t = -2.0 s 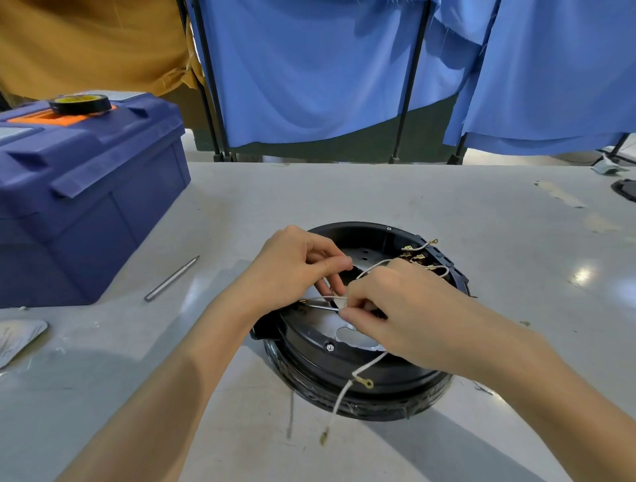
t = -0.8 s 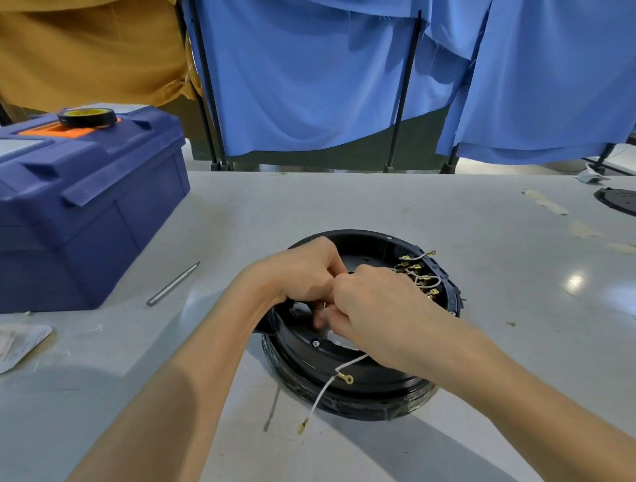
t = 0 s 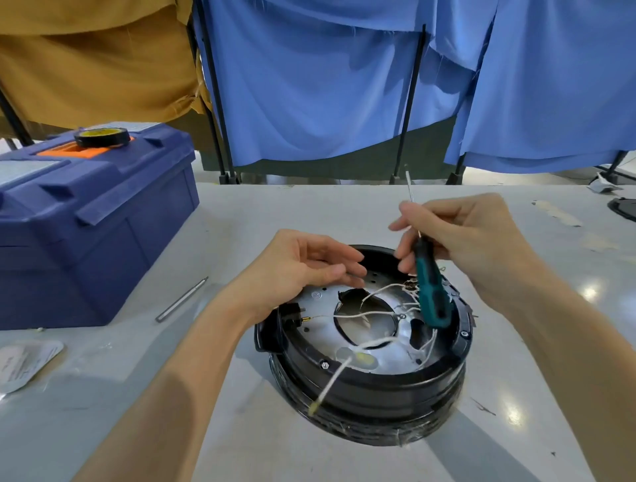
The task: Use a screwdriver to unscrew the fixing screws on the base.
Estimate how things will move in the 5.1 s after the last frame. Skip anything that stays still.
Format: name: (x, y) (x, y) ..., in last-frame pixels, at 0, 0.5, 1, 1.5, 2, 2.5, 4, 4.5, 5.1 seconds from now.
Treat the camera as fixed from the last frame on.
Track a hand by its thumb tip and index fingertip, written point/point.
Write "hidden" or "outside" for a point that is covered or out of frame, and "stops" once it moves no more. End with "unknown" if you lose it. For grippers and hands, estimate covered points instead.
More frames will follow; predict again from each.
round black appliance base: (366, 343) (364, 343) (363, 344) (369, 360) (353, 356) (325, 353) (316, 352) stops
teal-handled screwdriver: hidden (382, 186) (388, 195) (379, 251) (443, 224) (508, 192) (404, 218) (422, 233) (391, 242)
left hand: (342, 270)/(358, 259) (320, 267)/(329, 242) (308, 272)/(329, 237) (284, 329)/(272, 291) (300, 278)/(287, 252) (376, 281)/(370, 259) (375, 286)/(363, 298) (371, 285)/(361, 299) (370, 287)/(359, 301)
right hand: (402, 209)/(394, 226) (423, 188)/(352, 222) (388, 220)/(376, 247) (378, 269)/(401, 276) (396, 249)/(413, 270) (438, 203)/(425, 239) (389, 238)/(397, 266) (409, 238)/(406, 271) (387, 241)/(403, 275)

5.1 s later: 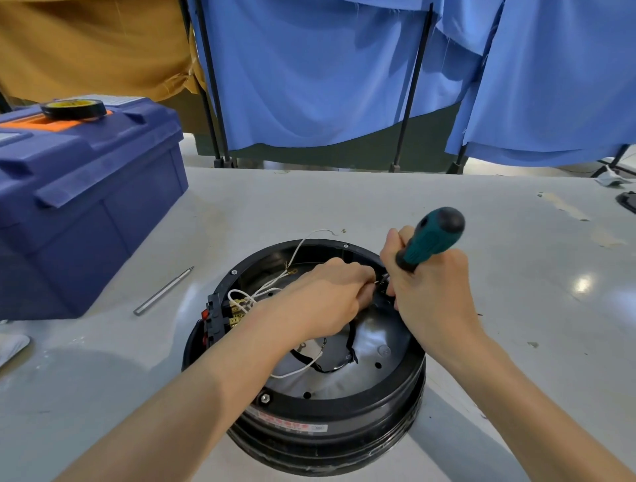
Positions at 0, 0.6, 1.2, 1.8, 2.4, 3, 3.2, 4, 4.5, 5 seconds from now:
teal-handled screwdriver: hidden hidden (508, 233) (460, 309) (463, 325) stops
white wire with brass terminals: hidden hidden (362, 288) (369, 284) (353, 290) (358, 289) (361, 288) (371, 282) (367, 272) (364, 262)
left hand: (368, 282)/(355, 296) (368, 281)/(352, 298) (371, 305)/(351, 301) (350, 287)/(353, 305) (334, 294)/(332, 308) (343, 297)/(340, 305) (358, 284)/(351, 304) (367, 280)/(346, 301) (358, 254)/(371, 289) (369, 243)/(352, 277)
right hand: (389, 232)/(405, 271) (407, 229)/(403, 268) (422, 235)/(432, 255) (428, 280)/(388, 267) (447, 275)/(414, 263) (367, 249)/(347, 242) (373, 246)/(351, 232) (375, 246)/(350, 241) (378, 247)/(350, 241) (365, 251)/(349, 244)

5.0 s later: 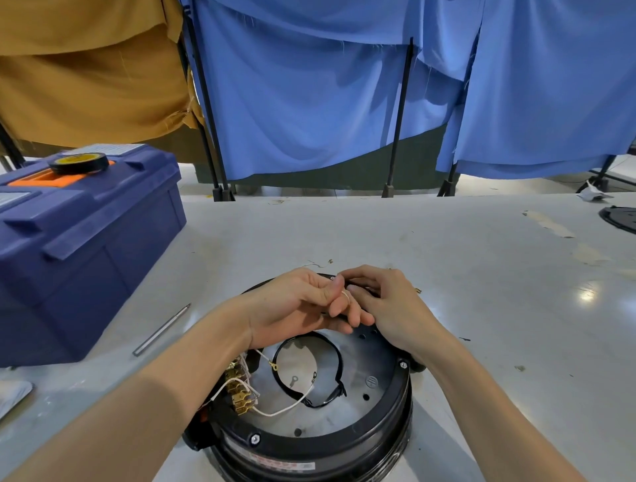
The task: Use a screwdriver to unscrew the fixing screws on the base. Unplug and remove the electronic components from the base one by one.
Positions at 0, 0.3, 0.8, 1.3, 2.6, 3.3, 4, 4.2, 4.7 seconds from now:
round black appliance base: (304, 381) (305, 381) (312, 367) (308, 374) (313, 362) (314, 355) (310, 358) (311, 366) (308, 381)
teal-handled screwdriver: (417, 367) (417, 367) (417, 367) (417, 367) (417, 367) (417, 367) (427, 231) (450, 261) (438, 355)
white wire with brass terminals: (347, 298) (350, 298) (322, 299) (331, 280) (377, 274) (400, 280) stops
left hand: (351, 280)/(336, 314) (353, 285)/(331, 317) (312, 255)/(298, 298) (323, 247)/(313, 287) (326, 285)/(333, 251) (306, 268)/(332, 258) (313, 269)/(333, 253) (311, 286)/(332, 252) (306, 301)/(326, 259)
right hand: (352, 284)/(337, 277) (351, 283)/(336, 277) (361, 276)/(345, 268) (349, 282)/(347, 281) (398, 269)/(393, 270) (416, 252)/(397, 229) (399, 246)/(393, 247) (410, 249)/(404, 248) (427, 284)/(428, 281)

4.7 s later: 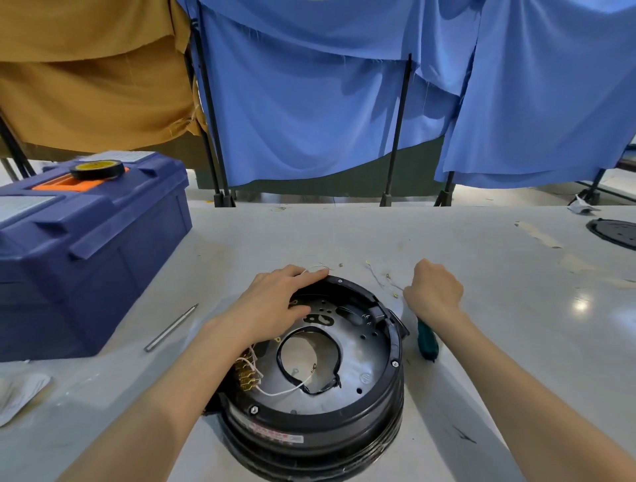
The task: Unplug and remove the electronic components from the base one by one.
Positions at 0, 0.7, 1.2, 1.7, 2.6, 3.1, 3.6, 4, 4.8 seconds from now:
round black appliance base: (310, 376) (298, 377) (299, 379) (297, 378) (297, 378) (298, 378) (302, 379) (299, 371) (306, 360)
small black power socket: (377, 314) hidden hidden hidden hidden hidden (366, 269) (366, 280) (404, 269)
left hand: (309, 303)/(328, 264) (373, 337)/(381, 297) (371, 308)/(380, 291) (375, 313)/(382, 293) (376, 313)/(382, 290) (363, 303)/(365, 286) (323, 284)/(353, 247) (356, 300)/(367, 254) (318, 276)/(319, 269)
right hand: (422, 289)/(423, 285) (371, 296)/(356, 294) (382, 310)/(352, 299) (373, 304)/(352, 299) (371, 303)/(353, 299) (371, 301)/(353, 297) (370, 293)/(353, 293) (371, 265)/(364, 268) (408, 259)/(406, 266)

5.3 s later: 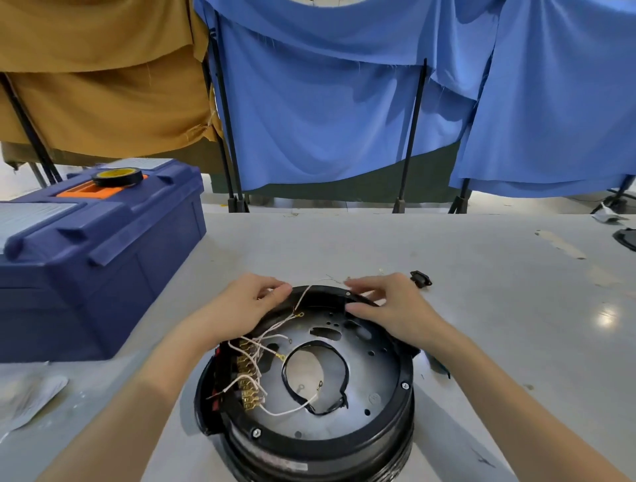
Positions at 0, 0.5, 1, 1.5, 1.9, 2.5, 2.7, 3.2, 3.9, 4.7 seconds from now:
round black appliance base: (311, 386) (339, 398) (340, 402) (342, 407) stops
white wire with brass terminals: (262, 347) (262, 347) hidden hidden hidden hidden hidden hidden (283, 377) (332, 318)
left hand: (290, 287)/(296, 294) (296, 301)/(313, 296) (294, 298)/(312, 297) (298, 297)/(314, 298) (296, 297)/(313, 297) (275, 320)/(302, 326) (298, 301)/(314, 305) (296, 300)/(314, 298) (293, 315)/(312, 298) (305, 314)/(310, 294)
right hand: (346, 304)/(341, 287) (337, 302)/(331, 291) (258, 365)/(278, 346) (308, 331)/(305, 333) (323, 334)/(326, 343) (287, 339)/(284, 348) (309, 334)/(302, 344) (297, 355)/(291, 344) (287, 361)/(278, 365) (312, 292)/(317, 300)

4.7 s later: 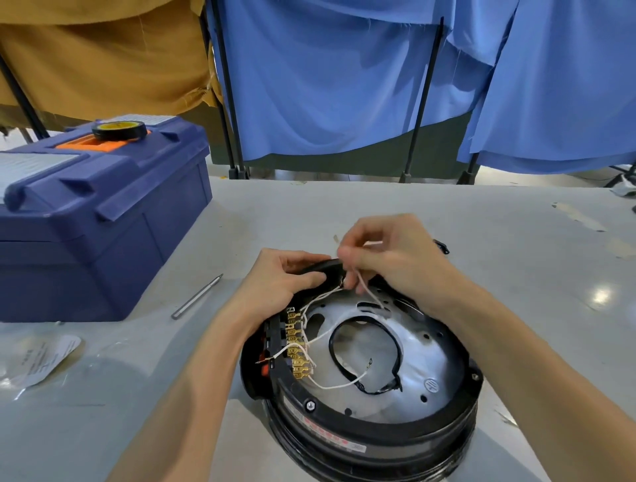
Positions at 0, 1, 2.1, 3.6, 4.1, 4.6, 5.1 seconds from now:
round black appliance base: (364, 370) (379, 357) (387, 370) (388, 370) (387, 372) (387, 373) (391, 365)
white wire with brass terminals: (360, 278) (418, 257) stops
white wire with brass terminals: (326, 333) (326, 333) (357, 319) hidden hidden hidden hidden
short white wire with brass terminal: (289, 346) (289, 346) (289, 346) (314, 334) (332, 325) (361, 334) (425, 233)
left hand: (324, 278)/(330, 257) (348, 275)/(355, 258) (334, 290)/(351, 264) (324, 293)/(344, 283) (332, 292)/(348, 271) (336, 295)/(351, 265) (334, 291)/(348, 264)
right hand: (337, 252)/(343, 260) (418, 214)/(415, 208) (367, 313)/(361, 325) (311, 346)/(317, 330) (336, 331)/(318, 308) (358, 339)/(359, 322) (428, 234)/(424, 232)

